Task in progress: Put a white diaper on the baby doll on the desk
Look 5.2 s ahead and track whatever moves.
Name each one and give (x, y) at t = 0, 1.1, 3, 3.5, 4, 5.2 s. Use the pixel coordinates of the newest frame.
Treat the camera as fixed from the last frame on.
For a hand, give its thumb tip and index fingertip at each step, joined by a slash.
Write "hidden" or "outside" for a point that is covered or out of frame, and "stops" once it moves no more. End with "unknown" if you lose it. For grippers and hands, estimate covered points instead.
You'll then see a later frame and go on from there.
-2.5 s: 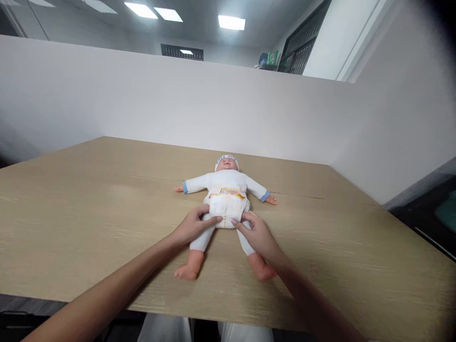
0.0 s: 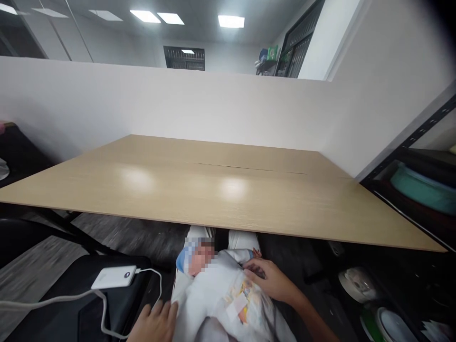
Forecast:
baby doll in white outfit: (222, 283) (222, 282) (216, 292) (215, 291) (215, 291) (247, 259)
white diaper with orange print: (246, 306) (266, 310) (252, 262) stops
left hand: (196, 328)/(196, 300) (260, 315)/(260, 297) outside/(266, 314) outside/(264, 312) outside/(266, 315) (201, 258)/(193, 233)
right hand: (247, 272)/(242, 271) (274, 302)/(279, 322) (258, 244)/(260, 250) unknown

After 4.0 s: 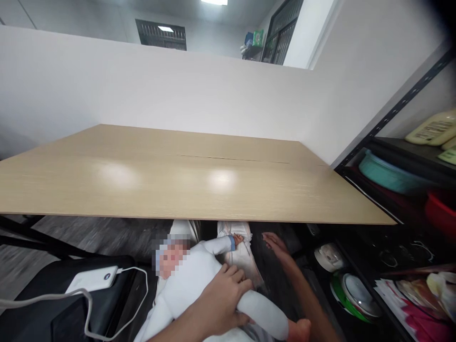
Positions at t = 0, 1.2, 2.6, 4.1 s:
baby doll in white outfit: (199, 283) (228, 251) (219, 166) (218, 150)
left hand: (252, 328)/(249, 297) (182, 253)/(173, 229) (195, 165)/(189, 161) (188, 161)/(184, 154)
right hand: (263, 234)/(263, 235) (246, 212)/(242, 203) (241, 167)/(243, 166) (242, 169)/(250, 161)

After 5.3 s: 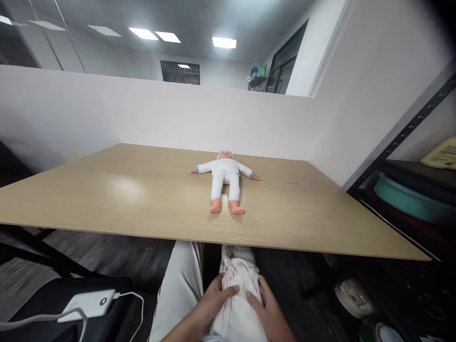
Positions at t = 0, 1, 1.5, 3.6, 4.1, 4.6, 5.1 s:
baby doll in white outfit: (225, 169) (225, 169) (225, 169) (220, 161) (224, 165) (224, 168) (223, 169)
white diaper with orange print: (239, 290) (228, 261) (223, 248) hidden (223, 194) stops

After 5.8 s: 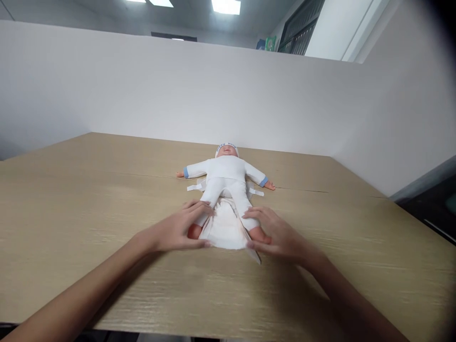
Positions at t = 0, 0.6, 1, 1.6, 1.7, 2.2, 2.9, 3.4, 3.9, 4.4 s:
white diaper with orange print: (226, 222) (230, 193) (228, 189) (228, 206) (228, 208) (228, 212) (228, 213) (227, 213) (230, 213) (224, 210)
left hand: (210, 243)/(216, 217) (217, 175)/(214, 179) (220, 168)/(217, 176) (216, 175)/(213, 175) (230, 179)/(228, 178) (250, 199)/(245, 186) (248, 199)/(244, 185) (245, 200)/(243, 179) (243, 198)/(240, 178) (196, 204)/(190, 201)
right hand: (248, 243)/(244, 220) (247, 180)/(248, 189) (241, 174)/(235, 177) (264, 207)/(266, 206) (265, 211)/(269, 210) (264, 212)/(272, 213) (269, 198)/(273, 209) (238, 188)/(241, 191) (245, 211)/(237, 191) (228, 199)/(224, 194)

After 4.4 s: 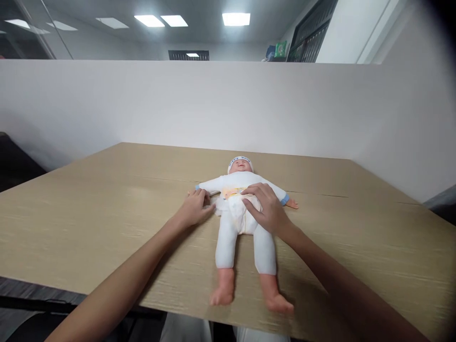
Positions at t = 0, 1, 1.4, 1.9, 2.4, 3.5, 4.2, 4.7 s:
left hand: (214, 205)/(208, 203) (233, 187)/(228, 197) (231, 195)/(228, 192) (230, 198)/(228, 199) (242, 228)/(229, 226) (238, 225)/(233, 226) (238, 220)/(226, 211) (238, 219)/(233, 215)
right hand: (245, 200)/(241, 196) (227, 197)/(236, 197) (236, 192)/(241, 197) (246, 198)/(246, 196) (253, 226)/(256, 230) (248, 231)/(250, 225) (253, 222)/(254, 224) (254, 220)/(256, 221)

